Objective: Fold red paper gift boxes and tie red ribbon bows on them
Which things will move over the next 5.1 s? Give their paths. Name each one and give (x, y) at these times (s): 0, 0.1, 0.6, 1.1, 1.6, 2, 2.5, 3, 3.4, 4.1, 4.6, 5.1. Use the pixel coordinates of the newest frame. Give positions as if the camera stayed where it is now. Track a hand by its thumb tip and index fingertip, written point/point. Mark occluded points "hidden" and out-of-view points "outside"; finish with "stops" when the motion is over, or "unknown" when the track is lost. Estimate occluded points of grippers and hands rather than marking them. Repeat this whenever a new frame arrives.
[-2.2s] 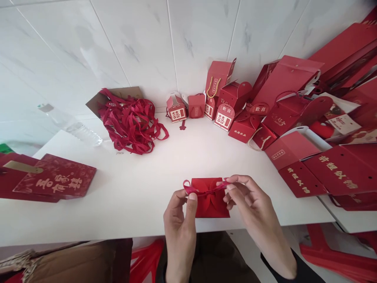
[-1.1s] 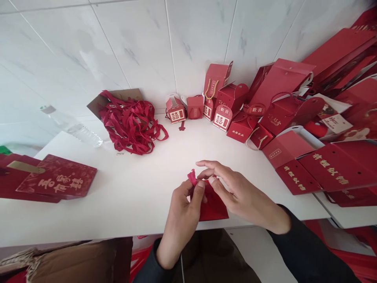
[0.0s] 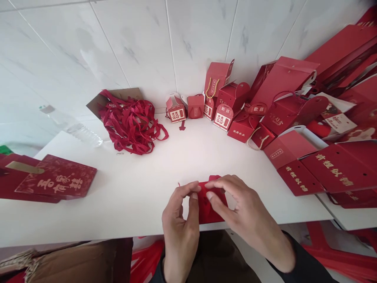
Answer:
small flat red paper gift box: (209, 204) (210, 203) (209, 206) (211, 206) (212, 205) (211, 205) (214, 204) (216, 204) (213, 204) (222, 209) stops
red satin bow ribbon: (203, 189) (206, 187) (201, 190) (206, 188) (207, 186) (208, 189) (212, 190) (214, 189) (214, 196) (215, 191) (211, 188) (210, 187)
left hand: (195, 194)/(197, 186) (196, 194)/(200, 187) (193, 193)/(201, 191) (199, 179)/(202, 183) (203, 190)/(202, 182) (195, 179)/(198, 193) (200, 177)/(199, 186) (203, 176)/(205, 180) (200, 175)/(201, 180) (214, 185)/(223, 195) (217, 186)/(220, 203) (221, 186)/(227, 190)
right hand: (211, 191)/(206, 189) (207, 195)/(203, 192) (212, 192)/(208, 189) (211, 183)/(209, 187) (211, 183)/(209, 187) (220, 190)/(215, 183) (225, 190)/(222, 188) (227, 192)/(226, 192) (230, 196)/(244, 206) (216, 187)/(212, 190) (220, 186)/(216, 184) (221, 189)/(217, 192)

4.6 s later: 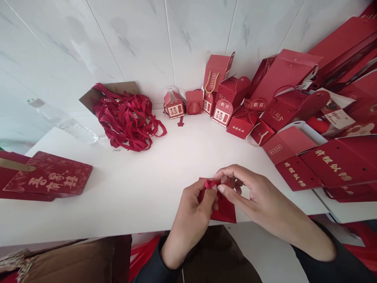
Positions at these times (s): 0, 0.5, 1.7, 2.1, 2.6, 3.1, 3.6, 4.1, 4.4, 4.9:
small flat red paper gift box: (221, 206) (221, 207) (220, 206) (222, 205) (218, 205) (217, 205) (217, 204) (217, 202) (208, 192) (206, 193)
red satin bow ribbon: (211, 185) (210, 184) (213, 185) (212, 185) (213, 186) (213, 188) (213, 188) (217, 197) (212, 193) (210, 193)
left hand: (217, 183)/(220, 200) (221, 183)/(227, 187) (213, 178)/(220, 181) (215, 180)/(219, 182) (212, 178)/(219, 184) (220, 186)/(217, 189) (208, 192)/(217, 184) (205, 194)/(217, 181) (202, 194)/(204, 188) (197, 195)/(202, 195)
right hand: (220, 182)/(216, 181) (221, 186)/(217, 189) (221, 190)/(217, 194) (218, 182)/(217, 190) (222, 188)/(220, 192) (223, 195)/(218, 189) (219, 189)/(214, 187) (219, 184)/(208, 184) (216, 187)/(216, 195) (217, 184)/(216, 192)

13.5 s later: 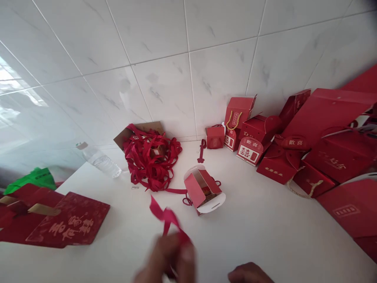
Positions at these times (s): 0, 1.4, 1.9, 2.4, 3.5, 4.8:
red gift box with cord handles and white label: (203, 191) (219, 224) (227, 259) (232, 266) outside (237, 262)
long red satin ribbon: (170, 220) (251, 218) (263, 238) (263, 247) outside (297, 269)

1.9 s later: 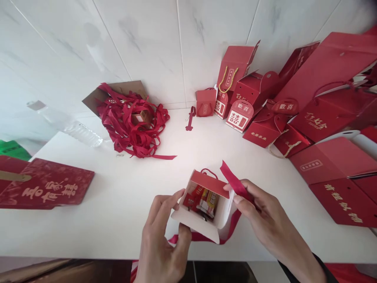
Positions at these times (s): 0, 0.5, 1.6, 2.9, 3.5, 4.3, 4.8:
red gift box with cord handles and white label: (203, 206) (207, 210) (215, 224) (212, 208) (208, 209) (209, 215) (208, 214)
long red satin ribbon: (237, 189) (236, 195) (246, 270) (261, 208) (256, 202) (235, 207) (232, 206)
left hand: (176, 219)/(186, 196) (179, 219)/(201, 191) (197, 230)/(201, 215) (215, 209)/(228, 207) (223, 210)/(226, 205) (218, 212)/(222, 206) (219, 213)/(219, 199)
right hand: (234, 194)/(235, 207) (231, 205)/(226, 205) (245, 215)/(225, 204) (256, 201)/(253, 212) (247, 204)/(246, 213) (239, 204)/(238, 229) (232, 204)/(240, 232)

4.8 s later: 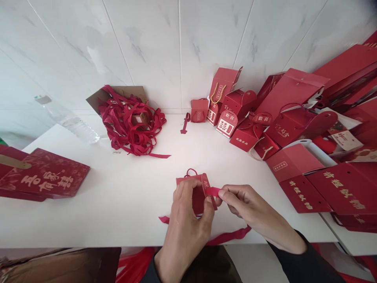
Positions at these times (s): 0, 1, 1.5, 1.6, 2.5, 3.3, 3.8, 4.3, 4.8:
long red satin ribbon: (216, 192) (194, 188) (189, 188) (189, 189) (174, 191) (196, 189) (199, 189) (195, 184) (198, 193)
left hand: (205, 197)/(205, 186) (182, 195)/(175, 184) (179, 194)/(173, 187) (180, 195)/(174, 186) (121, 196)/(126, 201) (178, 185)/(186, 176) (168, 182)/(177, 183) (196, 188)/(180, 172) (175, 183)/(188, 185)
right hand: (215, 188)/(221, 211) (196, 184)/(197, 189) (192, 184)/(193, 192) (191, 184)/(191, 191) (204, 186)/(205, 170) (228, 192)/(224, 194) (225, 185)/(221, 201) (214, 188)/(220, 198) (218, 185)/(229, 207)

